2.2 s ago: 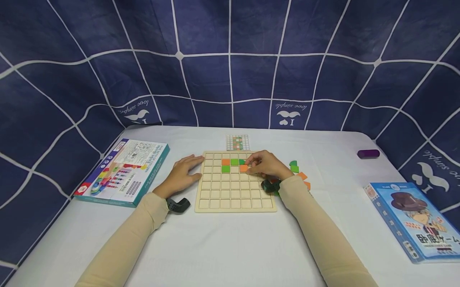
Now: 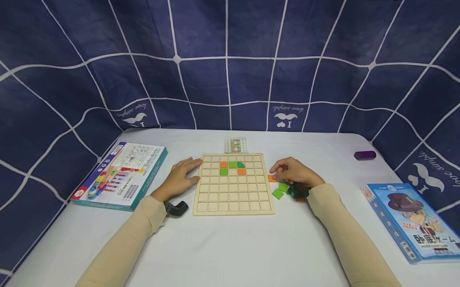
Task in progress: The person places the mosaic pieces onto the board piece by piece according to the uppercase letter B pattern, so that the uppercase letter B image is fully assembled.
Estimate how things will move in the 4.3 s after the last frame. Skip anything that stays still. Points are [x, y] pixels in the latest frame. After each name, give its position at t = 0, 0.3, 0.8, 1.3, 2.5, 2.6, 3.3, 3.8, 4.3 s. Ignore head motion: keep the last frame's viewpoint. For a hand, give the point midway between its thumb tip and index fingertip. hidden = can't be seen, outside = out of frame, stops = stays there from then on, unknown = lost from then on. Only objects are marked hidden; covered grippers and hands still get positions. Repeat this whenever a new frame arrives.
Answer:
orange square tile: [273, 179] [272, 176] [273, 175] [271, 171] [242, 167] [240, 167] [225, 169] [224, 176] [223, 179]
right hand: [272, 178] [272, 174] [275, 178] [273, 175] [242, 169] [240, 169] [224, 173] [224, 179] [223, 181]

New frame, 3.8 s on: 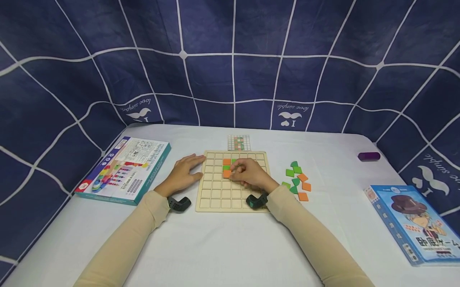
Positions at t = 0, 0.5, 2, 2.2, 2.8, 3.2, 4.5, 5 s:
light green square tile: [298, 170] [298, 170] [298, 170] [298, 170] [298, 170] [297, 167] [294, 163] [284, 158]
right hand: [227, 176] [227, 179] [275, 152] [284, 153] [300, 164] [300, 165] [297, 165] [286, 160]

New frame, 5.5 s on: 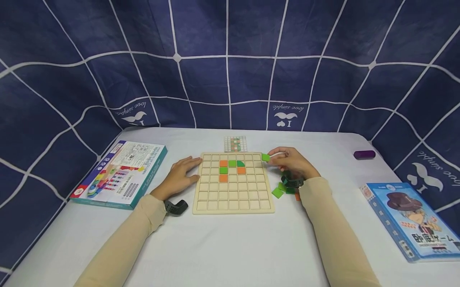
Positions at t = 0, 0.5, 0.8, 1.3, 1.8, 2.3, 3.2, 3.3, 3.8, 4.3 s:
light green square tile: [266, 158] [254, 159] [247, 159] [236, 164] [235, 172] [233, 177] stops
right hand: [267, 160] [255, 162] [247, 162] [236, 167] [235, 174] [233, 179] [234, 174] [235, 171] [258, 154] [283, 147]

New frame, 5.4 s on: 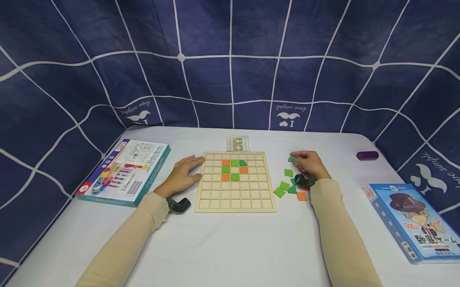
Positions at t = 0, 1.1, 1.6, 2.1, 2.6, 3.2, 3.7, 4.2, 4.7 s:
dark green quarter-circle tile: [291, 159] [289, 158] [276, 159] [266, 161] [255, 165] [246, 172] [243, 176] stops
right hand: [292, 159] [287, 156] [275, 159] [266, 161] [255, 166] [245, 173] [242, 177] [242, 177] [245, 174]

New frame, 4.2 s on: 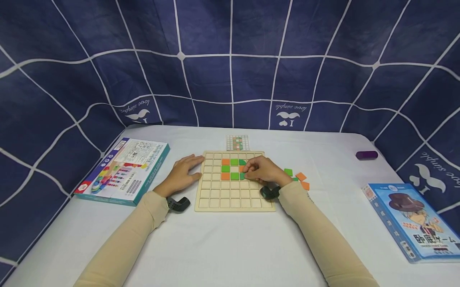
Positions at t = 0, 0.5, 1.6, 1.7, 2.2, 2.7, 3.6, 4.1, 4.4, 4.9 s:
light green square tile: [288, 171] [288, 171] [288, 171] [289, 172] [287, 169] [288, 168] [272, 165] [257, 165] [248, 166] [233, 172]
right hand: [242, 177] [244, 173] [289, 169] [289, 171] [288, 170] [290, 171] [274, 167] [258, 168] [249, 169] [234, 176]

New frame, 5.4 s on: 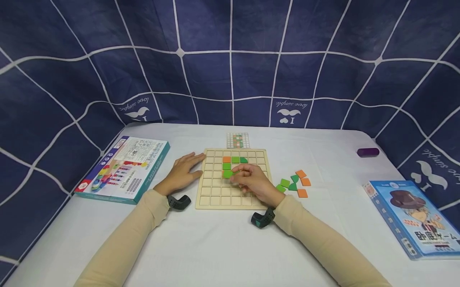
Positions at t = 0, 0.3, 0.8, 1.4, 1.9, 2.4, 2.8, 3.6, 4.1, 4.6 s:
right hand: [228, 178] [228, 181] [227, 185] [226, 185] [227, 183] [245, 178] [264, 168] [300, 160] [305, 168] [302, 174]

